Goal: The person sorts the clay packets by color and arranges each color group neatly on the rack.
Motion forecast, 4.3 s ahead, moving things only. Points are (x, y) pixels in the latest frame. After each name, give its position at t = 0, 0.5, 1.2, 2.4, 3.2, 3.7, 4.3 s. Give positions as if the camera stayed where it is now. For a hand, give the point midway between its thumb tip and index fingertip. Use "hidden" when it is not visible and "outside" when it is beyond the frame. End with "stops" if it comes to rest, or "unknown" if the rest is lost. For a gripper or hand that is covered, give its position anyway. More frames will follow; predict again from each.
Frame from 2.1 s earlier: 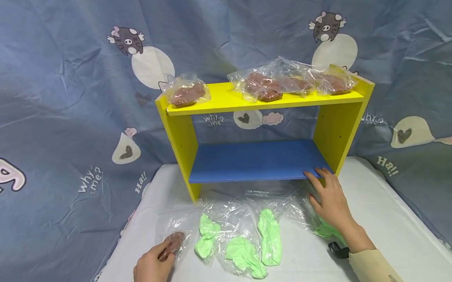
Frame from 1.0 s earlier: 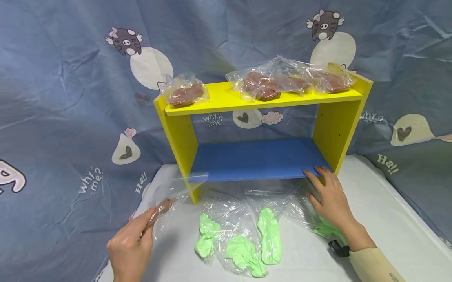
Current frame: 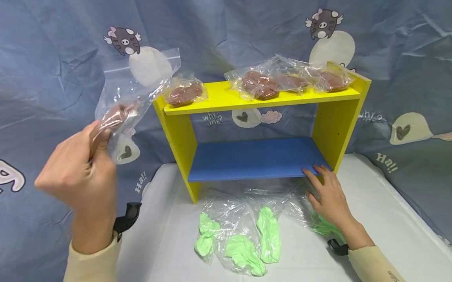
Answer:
brown clay packet: (121, 112) (189, 83) (213, 82) (221, 83) (219, 89) stops
left hand: (100, 125) (170, 86) (213, 90) (236, 98) (226, 102) (207, 129) (203, 194)

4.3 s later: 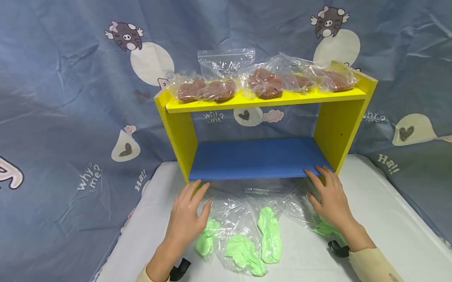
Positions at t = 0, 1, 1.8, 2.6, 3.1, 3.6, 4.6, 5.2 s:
green clay packet: (209, 234) (210, 229) (194, 218) (201, 172) (206, 153) (208, 160) stops
left hand: (205, 193) (204, 235) (181, 222) (184, 184) (198, 160) (203, 158) (207, 169) (206, 175)

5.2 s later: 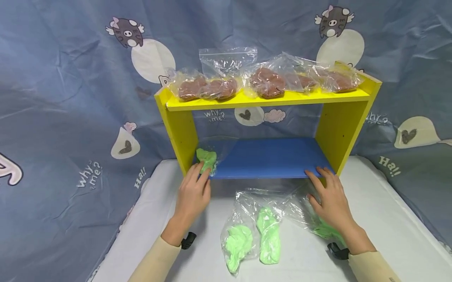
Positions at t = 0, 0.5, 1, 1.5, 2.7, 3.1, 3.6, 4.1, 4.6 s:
green clay packet: (239, 242) (239, 242) (239, 242) (241, 240) (236, 238) (235, 237) (235, 225) (239, 194) (238, 162)
left hand: (206, 175) (210, 203) (231, 233) (241, 249) (228, 251) (226, 248) (224, 235) (230, 205) (232, 168)

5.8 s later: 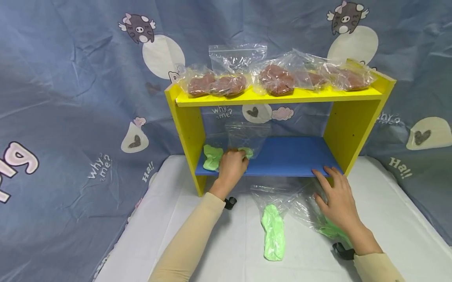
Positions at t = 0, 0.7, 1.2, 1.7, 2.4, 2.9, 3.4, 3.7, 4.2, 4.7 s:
green clay packet: (273, 230) (273, 230) (273, 230) (274, 223) (270, 217) (267, 216) (266, 209) (274, 202) (281, 187) (278, 163)
left hand: (241, 160) (249, 164) (272, 214) (281, 245) (270, 240) (261, 234) (262, 227) (268, 221) (274, 202) (273, 178)

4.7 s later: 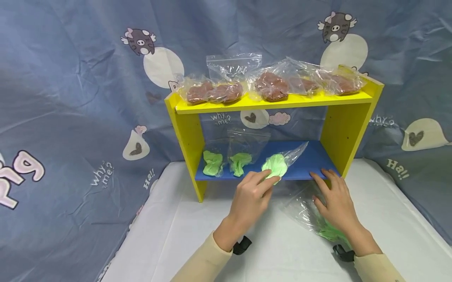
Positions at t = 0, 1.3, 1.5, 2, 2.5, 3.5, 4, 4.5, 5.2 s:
green clay packet: (275, 166) (268, 153) (268, 153) (268, 154) (268, 158) stops
green clay packet: (329, 232) (329, 232) (329, 232) (329, 232) (329, 232) (329, 232) (327, 220) (324, 219) (322, 223)
left hand: (271, 181) (272, 165) (272, 164) (271, 163) (256, 161) (178, 161) (188, 167) (191, 170) (191, 170)
right hand: (308, 185) (308, 186) (308, 185) (307, 186) (309, 187) (325, 224) (325, 228) stops

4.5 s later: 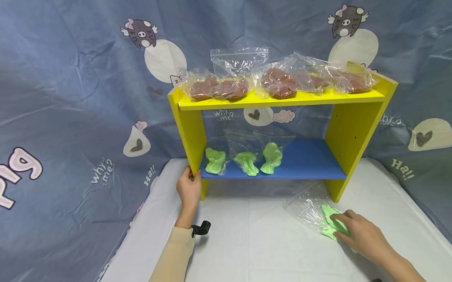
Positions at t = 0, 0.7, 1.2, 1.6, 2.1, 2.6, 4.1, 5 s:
green clay packet: (333, 221) (330, 225) (339, 227) (345, 221) (344, 200) (333, 173) (303, 155) (298, 155)
right hand: (327, 227) (327, 230) (337, 228) (344, 222) (344, 203) (336, 172) (304, 157) (298, 160)

